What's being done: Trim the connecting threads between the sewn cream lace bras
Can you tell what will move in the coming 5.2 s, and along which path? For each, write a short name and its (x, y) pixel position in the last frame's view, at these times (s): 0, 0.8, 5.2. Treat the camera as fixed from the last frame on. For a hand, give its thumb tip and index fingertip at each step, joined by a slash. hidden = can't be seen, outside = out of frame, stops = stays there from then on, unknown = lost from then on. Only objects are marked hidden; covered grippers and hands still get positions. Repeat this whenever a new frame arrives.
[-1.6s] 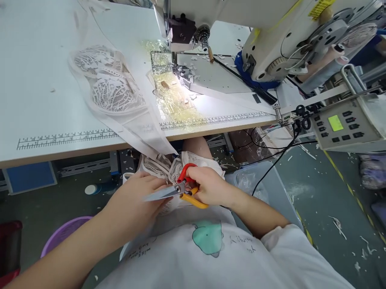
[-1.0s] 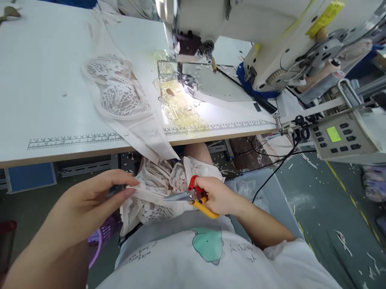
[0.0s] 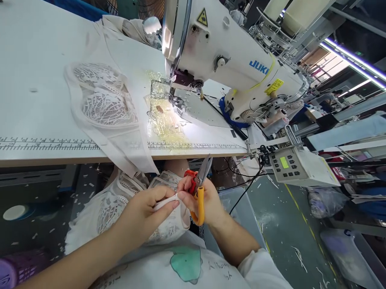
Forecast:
red and yellow handled scissors: (198, 186) (187, 205) (170, 188)
cream lace bra: (166, 217) (155, 221) hidden
cream lace bra: (103, 95) (103, 95) (115, 230)
left hand: (177, 199)/(175, 209) (173, 195)/(159, 204) (88, 221)/(67, 242)
right hand: (176, 197)/(188, 190) (179, 234)/(196, 214) (171, 199)/(182, 193)

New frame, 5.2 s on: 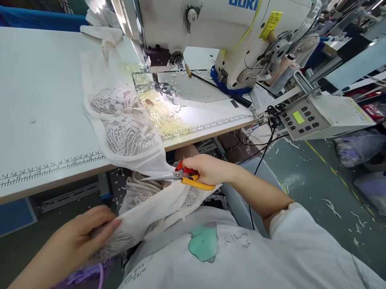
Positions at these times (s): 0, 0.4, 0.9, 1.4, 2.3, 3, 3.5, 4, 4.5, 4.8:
red and yellow handled scissors: (180, 174) (169, 181) (164, 170) (158, 175) (185, 203) (202, 186) (214, 178) (211, 177) (189, 198) (191, 200)
cream lace bra: (148, 218) (173, 207) (177, 202) (180, 202) (164, 214) (177, 207) (173, 205) (180, 200) (160, 219) (153, 224)
left hand: (119, 217)/(111, 235) (170, 195)/(171, 197) (172, 190)/(166, 195) (172, 189)/(172, 186) (166, 194)/(163, 201) (171, 200)/(167, 188) (155, 201)/(158, 199) (172, 208)/(167, 216) (145, 216)/(151, 216) (114, 224)/(122, 219)
right hand: (184, 183)/(192, 176) (177, 187)/(187, 180) (176, 185)/(183, 171) (174, 184)/(184, 172) (187, 229)/(199, 213) (190, 205)/(194, 187) (205, 185)/(208, 179) (201, 186)/(197, 173) (194, 205)/(194, 198) (198, 207)/(194, 201)

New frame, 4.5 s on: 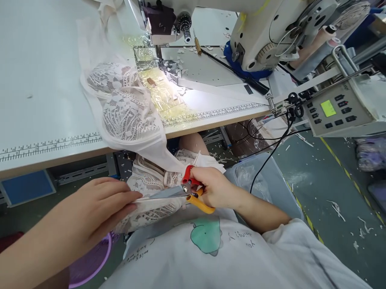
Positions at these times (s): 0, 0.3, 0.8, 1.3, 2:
red and yellow handled scissors: (187, 189) (189, 192) (210, 198) (213, 162) (208, 161)
cream lace bra: (154, 209) (148, 212) (173, 201) (189, 200) (181, 197)
left hand: (138, 205)/(145, 204) (107, 208)/(116, 204) (160, 181)/(161, 158) (188, 177)/(187, 145) (187, 172)/(184, 188)
right hand: (191, 198)/(192, 191) (196, 199)/(192, 194) (202, 206)/(207, 200) (189, 182)/(200, 170) (191, 182)/(197, 168)

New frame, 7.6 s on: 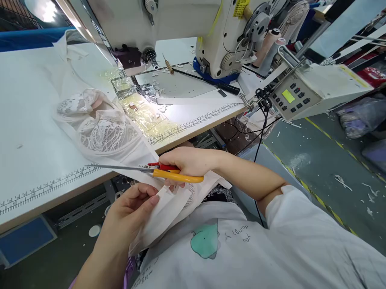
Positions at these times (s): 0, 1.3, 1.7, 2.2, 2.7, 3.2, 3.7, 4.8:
red and yellow handled scissors: (154, 170) (190, 170) (186, 200) (182, 199) (188, 186) (223, 162) (171, 202) (203, 171)
cream lace bra: (166, 210) (161, 208) (163, 212) (166, 214) (175, 210) (168, 207) (163, 218) (177, 209)
left hand: (159, 197)/(153, 197) (161, 189)/(159, 198) (157, 192)/(158, 202) (160, 193)/(159, 207) (176, 202)/(181, 207) (149, 208)/(149, 206) (162, 206)/(170, 209) (170, 191)/(160, 162)
right hand: (165, 188)/(171, 176) (174, 195)/(185, 178) (188, 228)/(201, 210) (184, 225)/(195, 210) (180, 203)/(183, 191) (213, 173)/(216, 169) (184, 206)/(174, 201) (187, 193)/(192, 182)

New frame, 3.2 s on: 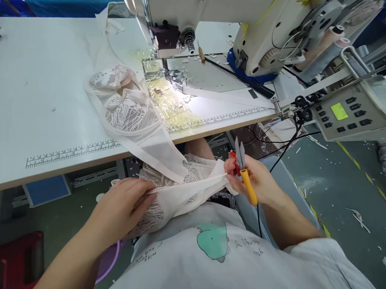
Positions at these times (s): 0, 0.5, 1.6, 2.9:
red and yellow handled scissors: (242, 169) (179, 195) (220, 174) (200, 182)
cream lace bra: (175, 199) (168, 209) (186, 206) (175, 205)
left hand: (156, 195)/(155, 193) (169, 198)/(176, 202) (181, 185)/(179, 154) (182, 178)/(174, 191)
right hand: (228, 178)/(232, 174) (190, 203)/(181, 196) (199, 192)/(205, 182) (205, 210)/(213, 189)

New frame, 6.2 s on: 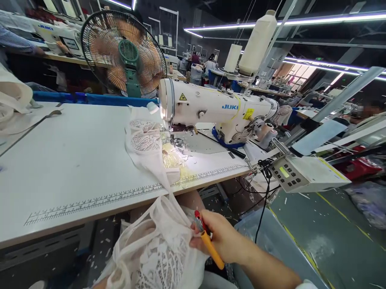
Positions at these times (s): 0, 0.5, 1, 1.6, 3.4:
red and yellow handled scissors: (203, 233) (172, 288) (166, 216) (162, 221) (190, 248)
cream lace bra: (157, 249) outside (155, 265) (182, 250) (177, 253)
right hand: (190, 246)/(199, 235) outside/(181, 282) (175, 226)/(179, 219) (174, 232)/(182, 221) outside/(198, 270)

